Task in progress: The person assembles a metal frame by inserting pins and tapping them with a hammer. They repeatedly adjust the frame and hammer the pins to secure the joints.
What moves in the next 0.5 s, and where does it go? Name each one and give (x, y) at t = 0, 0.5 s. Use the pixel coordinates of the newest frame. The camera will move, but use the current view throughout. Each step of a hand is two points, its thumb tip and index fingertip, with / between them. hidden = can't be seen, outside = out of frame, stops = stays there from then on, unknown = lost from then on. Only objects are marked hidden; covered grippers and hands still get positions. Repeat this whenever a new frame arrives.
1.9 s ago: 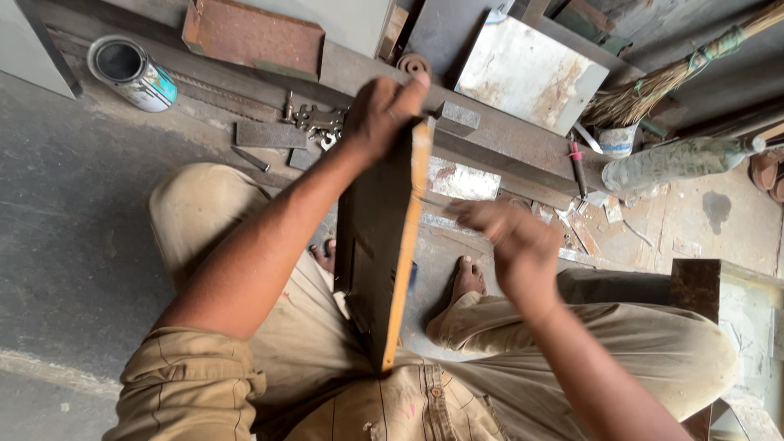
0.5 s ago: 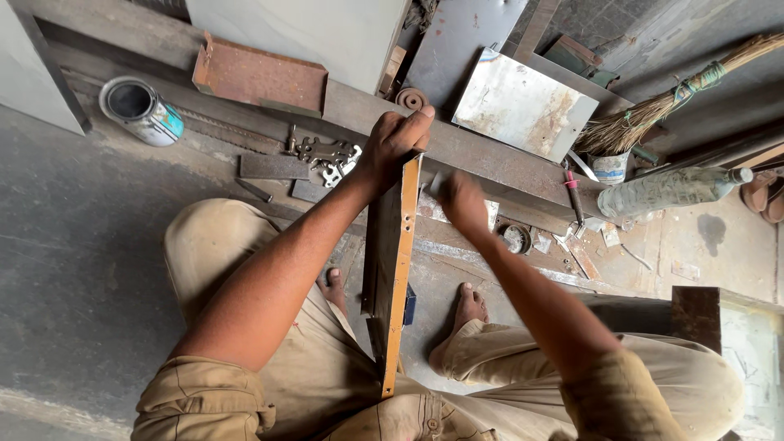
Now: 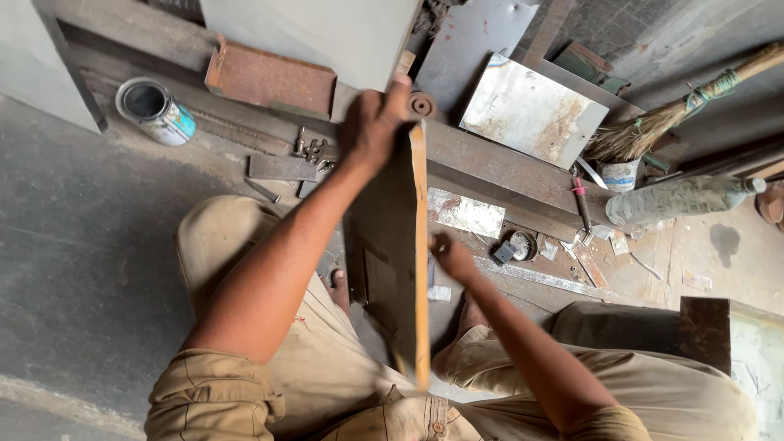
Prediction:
green metal panel with orange edge: (394, 251) (394, 201)
left hand: (403, 79)/(390, 122) (377, 67)/(359, 88)
right hand: (422, 241)/(428, 236) (439, 193)/(431, 200)

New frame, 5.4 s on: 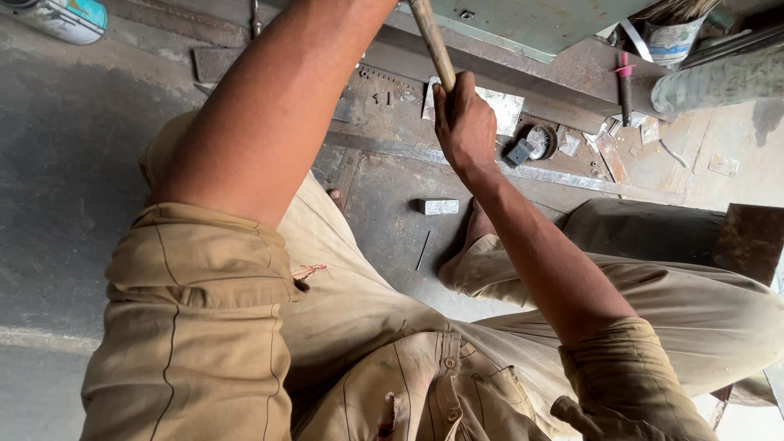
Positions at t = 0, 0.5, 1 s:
wooden-handled hammer: (432, 43) (440, 47) (635, 82)
right hand: (437, 84)/(453, 93) (433, 92)/(448, 107) (616, 138)/(617, 164)

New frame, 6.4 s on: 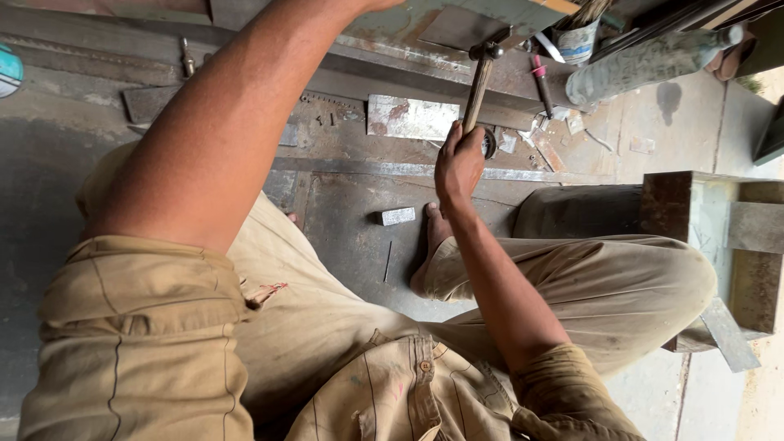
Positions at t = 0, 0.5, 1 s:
wooden-handled hammer: (478, 91) (460, 99) (371, 224)
right hand: (462, 112)/(464, 128) (446, 119)/(436, 132) (400, 167)/(417, 147)

